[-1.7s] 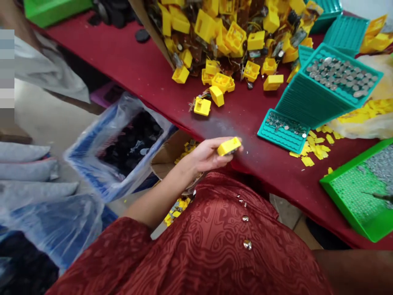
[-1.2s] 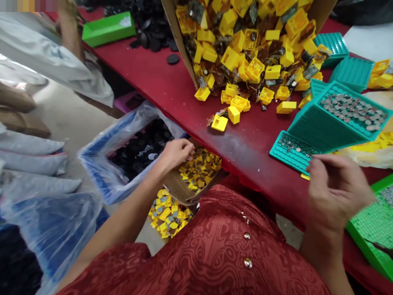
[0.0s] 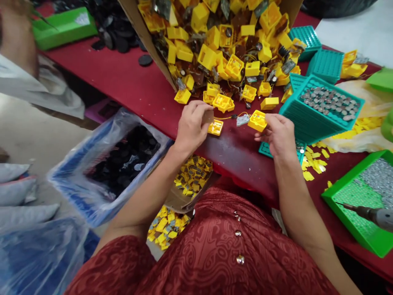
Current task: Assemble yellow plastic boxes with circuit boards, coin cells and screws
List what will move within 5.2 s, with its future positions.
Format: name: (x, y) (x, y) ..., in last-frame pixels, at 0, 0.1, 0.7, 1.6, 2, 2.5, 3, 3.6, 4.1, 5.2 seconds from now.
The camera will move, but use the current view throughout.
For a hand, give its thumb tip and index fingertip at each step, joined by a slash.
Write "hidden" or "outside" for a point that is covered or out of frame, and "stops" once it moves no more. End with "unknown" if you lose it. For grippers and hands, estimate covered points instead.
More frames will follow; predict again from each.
open yellow plastic box: (258, 121) (259, 124) (260, 150) (269, 164) (256, 167) (242, 169) (230, 157) (248, 163) (258, 181) (268, 177)
circuit board with wired buzzer: (243, 120) (245, 123) (247, 146) (258, 152) (247, 156) (240, 155) (237, 147) (264, 161) (262, 171) (270, 162)
circuit board with wired buzzer: (214, 119) (215, 119) (227, 117) stops
left hand: (206, 123)/(213, 109) (207, 126)/(214, 109) (241, 134)/(250, 138) (244, 144)/(244, 145) (255, 177)/(244, 163) (246, 165)/(245, 168) (231, 151)/(233, 148) (244, 168)/(250, 151) (256, 174)/(260, 178) (267, 172)/(269, 176)
right hand: (263, 115)/(263, 118) (263, 118)/(264, 121) (261, 144)/(262, 144) (272, 158)/(269, 158) (256, 159)/(257, 162) (243, 163)/(247, 167) (246, 141)/(245, 142) (274, 172)/(277, 168) (274, 179)/(274, 169) (283, 171)/(280, 172)

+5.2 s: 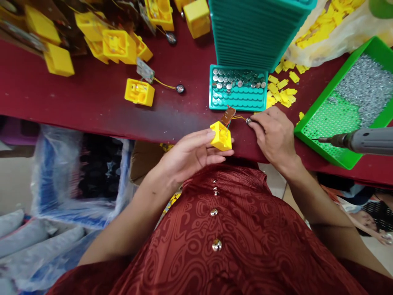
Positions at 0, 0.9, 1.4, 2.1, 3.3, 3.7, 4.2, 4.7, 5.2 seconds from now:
open yellow plastic box: (220, 137) (235, 142) (232, 142) (228, 139) (228, 139) (229, 149) (225, 154) (203, 143) (214, 143)
circuit board with wired buzzer: (228, 116) (238, 118) (238, 123) (232, 120) (231, 119) (238, 127) (245, 124) (209, 158) (220, 148)
left hand: (222, 131)/(227, 134) (239, 144)/(242, 129) (245, 144)/(240, 131) (244, 143)/(232, 127) (250, 144)/(233, 128) (251, 153)/(239, 137) (245, 157)/(237, 143) (202, 148)/(213, 128) (219, 149)/(220, 127)
right hand: (250, 121)/(249, 123) (242, 144)/(237, 143) (242, 147)/(234, 147) (252, 140)/(246, 140) (259, 137)/(256, 130) (255, 131)/(249, 122) (243, 127)/(240, 122) (214, 160)/(207, 164) (227, 147)/(219, 149)

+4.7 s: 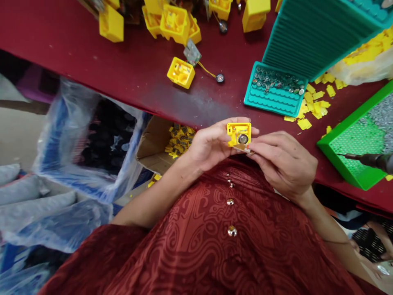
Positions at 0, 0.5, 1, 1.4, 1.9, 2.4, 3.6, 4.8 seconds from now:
grey electric screwdriver: (379, 161) (379, 161) (379, 161) (379, 161) (379, 161) (379, 161) (379, 161) outside
open yellow plastic box: (239, 134) (250, 136) (248, 141) (250, 141) (251, 139) (255, 142) (275, 142) (290, 147)
circuit board with wired buzzer: (243, 150) (256, 142) (253, 142) (253, 145) (254, 142) (256, 143) (275, 142) (290, 147)
left hand: (240, 139)/(249, 123) (256, 143)/(257, 123) (252, 151)/(254, 129) (258, 157)/(261, 131) (260, 156)/(262, 130) (265, 144)/(262, 129) (288, 144)/(281, 128) (303, 149)/(294, 137)
right hand: (248, 153)/(241, 154) (263, 143)/(257, 143) (260, 142)/(254, 140) (260, 142)/(253, 144) (262, 139)/(250, 138) (264, 137)/(255, 135) unknown

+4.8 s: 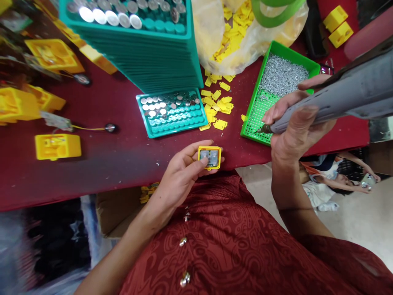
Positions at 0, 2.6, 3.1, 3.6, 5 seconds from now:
grey electric screwdriver: (341, 94) hidden (323, 91) (246, 155) (246, 155)
open yellow plastic box: (209, 158) (220, 171) (199, 162) (157, 161) (151, 157)
circuit board with wired buzzer: (209, 158) (220, 171) (199, 162) hidden hidden
left hand: (216, 156)/(213, 144) (223, 173)/(225, 177) (199, 163)/(202, 143) (146, 150)/(171, 148) (149, 150)/(150, 142)

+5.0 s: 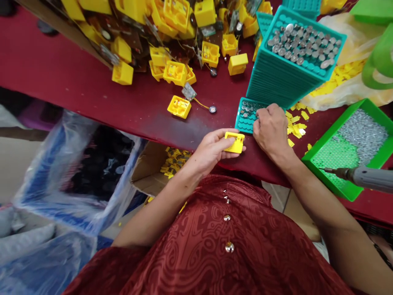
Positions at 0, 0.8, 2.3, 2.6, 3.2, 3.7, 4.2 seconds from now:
open yellow plastic box: (234, 143) (234, 138) (236, 143) (229, 140) (237, 136) (244, 140) (250, 147)
left hand: (237, 138)/(238, 133) (237, 139)/(237, 130) (238, 138)/(239, 133) (231, 136)/(231, 131) (245, 141)/(240, 128) (244, 146)/(245, 129) (255, 154)/(254, 140)
right hand: (259, 119)/(255, 118) (251, 118)/(246, 122) (262, 118)/(263, 119) (247, 113)/(243, 116) (239, 134)/(240, 138) (246, 139)/(253, 138) (247, 146)/(262, 144)

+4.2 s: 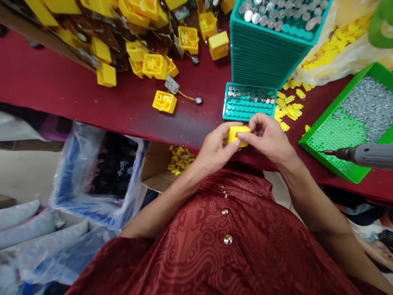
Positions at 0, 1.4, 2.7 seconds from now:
small yellow battery cover: hidden (274, 130) (260, 130)
right hand: (233, 134)/(252, 131) (274, 131)/(273, 136) (257, 131)/(255, 131)

